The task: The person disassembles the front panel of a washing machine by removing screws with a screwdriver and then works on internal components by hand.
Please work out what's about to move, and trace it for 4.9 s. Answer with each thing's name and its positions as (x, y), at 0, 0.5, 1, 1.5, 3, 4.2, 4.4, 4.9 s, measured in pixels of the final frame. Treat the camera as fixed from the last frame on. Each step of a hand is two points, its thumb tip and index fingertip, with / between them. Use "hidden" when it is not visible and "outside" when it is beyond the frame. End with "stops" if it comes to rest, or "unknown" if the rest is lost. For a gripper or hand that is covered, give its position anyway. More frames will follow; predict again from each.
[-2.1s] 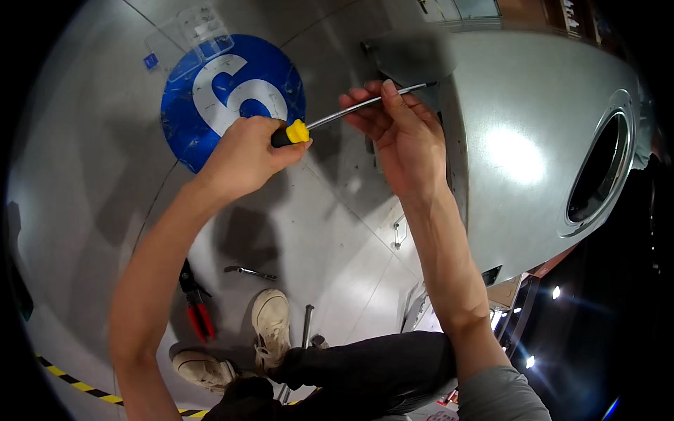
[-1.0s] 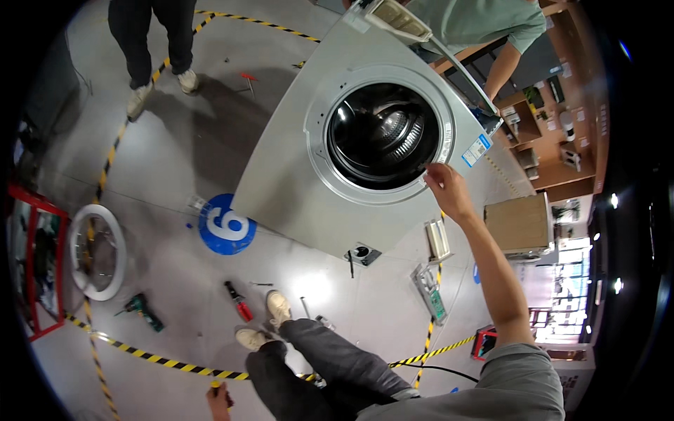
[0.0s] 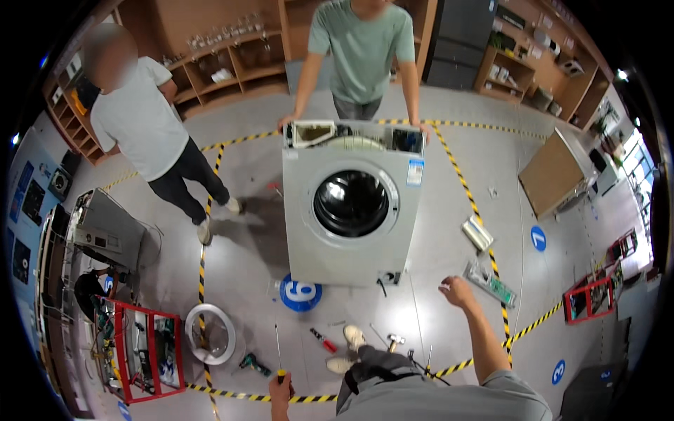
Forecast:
yellow and black screwdriver: (280, 365) (290, 377) (285, 374) (277, 366) (270, 369) (291, 355) (289, 361) (290, 367)
left hand: (289, 373)/(289, 381) (298, 384)/(298, 393) (292, 381)/(292, 391) (281, 374)/(276, 382) (271, 379)/(264, 385) (291, 364)/(280, 369) (288, 369)/(277, 374) (290, 376)/(280, 379)
right hand: (440, 288)/(444, 283) (436, 281)/(440, 276) (436, 306)/(440, 303) (451, 340)/(453, 339) (428, 402)/(430, 400) outside outside outside

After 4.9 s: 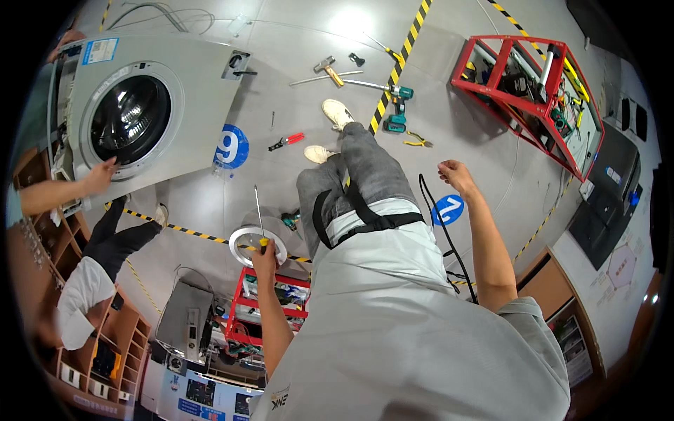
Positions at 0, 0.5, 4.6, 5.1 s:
left hand: (272, 239)/(273, 249) (258, 240)/(260, 251) unknown
right hand: (439, 165)/(439, 167) (430, 204)/(428, 204) (202, 90)/(177, 116) (208, 86)/(181, 109)

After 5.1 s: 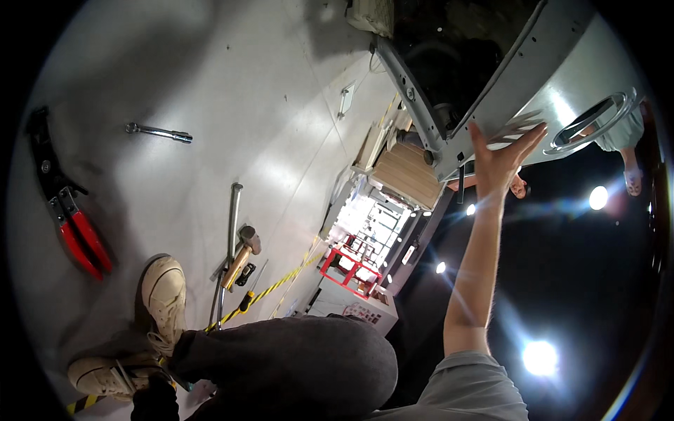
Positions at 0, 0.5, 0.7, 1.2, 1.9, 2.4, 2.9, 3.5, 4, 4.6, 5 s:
right hand: (470, 126)/(544, 124) (462, 125)/(524, 129) (480, 104)/(542, 118) (315, 194)/(337, 180) (215, 109)/(222, 89) unknown

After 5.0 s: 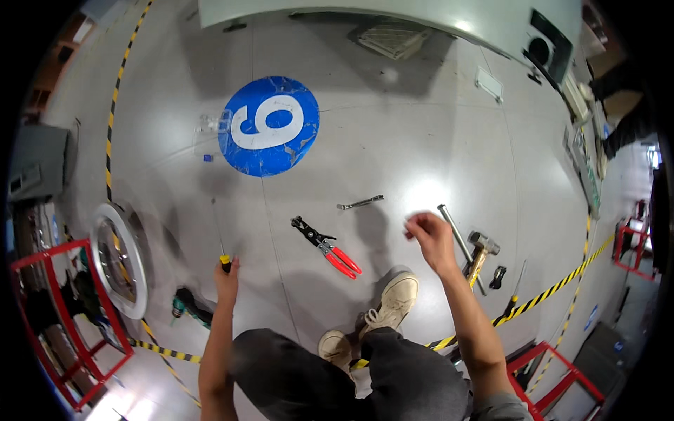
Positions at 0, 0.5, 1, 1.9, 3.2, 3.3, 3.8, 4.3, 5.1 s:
yellow and black screwdriver: (223, 250) (298, 241) (293, 258) (339, 164) (383, 83) (383, 85) (368, 82) (349, 84) (353, 100)
small metal screw: hidden (330, 187) (311, 208) (344, 81) (347, 11) (347, 12) (348, 19) stops
left hand: (237, 259)/(234, 265) (310, 254)/(294, 253) (311, 269)/(294, 267) (351, 182)/(345, 192) (392, 97)/(387, 105) (391, 99)/(389, 108) (376, 103)/(361, 102) (357, 105)/(340, 94) (343, 130)/(357, 135)
right hand: (409, 224)/(409, 224) (342, 176)/(336, 178) (327, 194)/(319, 195) (370, 69)/(359, 69) (371, 0)/outside (372, 1)/outside (370, 11)/(359, 7) (346, 61)/(349, 65) (349, 56)/(350, 60)

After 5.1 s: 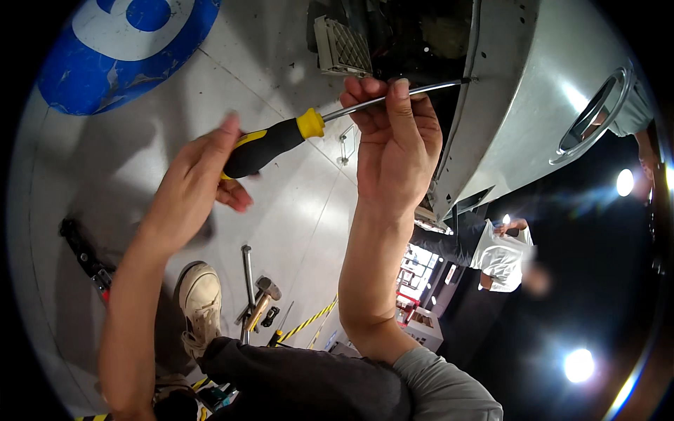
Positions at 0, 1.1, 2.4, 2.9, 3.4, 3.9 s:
left hand: (260, 140)/(249, 146) (271, 158)/(243, 126) (256, 151)/(237, 120) (287, 149)/(256, 137) (288, 144)/(260, 141) (265, 119)/(259, 132)
right hand: (408, 85)/(394, 83) (442, 79)/(425, 65) (445, 83)/(433, 73) (441, 78)/(428, 81) (444, 83)/(431, 78) (440, 83)/(431, 85)

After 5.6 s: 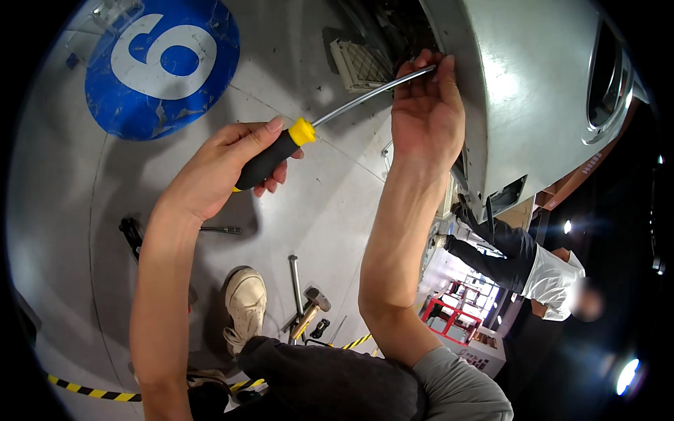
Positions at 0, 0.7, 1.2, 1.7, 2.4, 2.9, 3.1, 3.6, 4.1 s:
yellow and black screwdriver: (316, 123) (298, 137) (296, 135) (297, 153) (343, 225) (378, 209) (372, 201) (378, 187) (379, 184)
small metal screw: (439, 66) (431, 70) (434, 61) (423, 84) (442, 154) (460, 161) (458, 152) (467, 146) (473, 151)
left hand: (285, 125)/(290, 142) (271, 145)/(276, 160) (266, 146)/(273, 162) (274, 160)/(276, 183) (315, 222)/(325, 237) (370, 223)/(355, 223) (365, 214)/(350, 213) (368, 201)/(354, 194) (368, 201)/(350, 189)
right hand: (453, 65)/(439, 55) (456, 68)/(440, 51) (456, 68)/(444, 53) (430, 93)/(414, 76) (444, 158)/(440, 146) (465, 168)/(454, 156) (459, 159)/(449, 148) (470, 153)/(461, 141) (476, 157)/(468, 146)

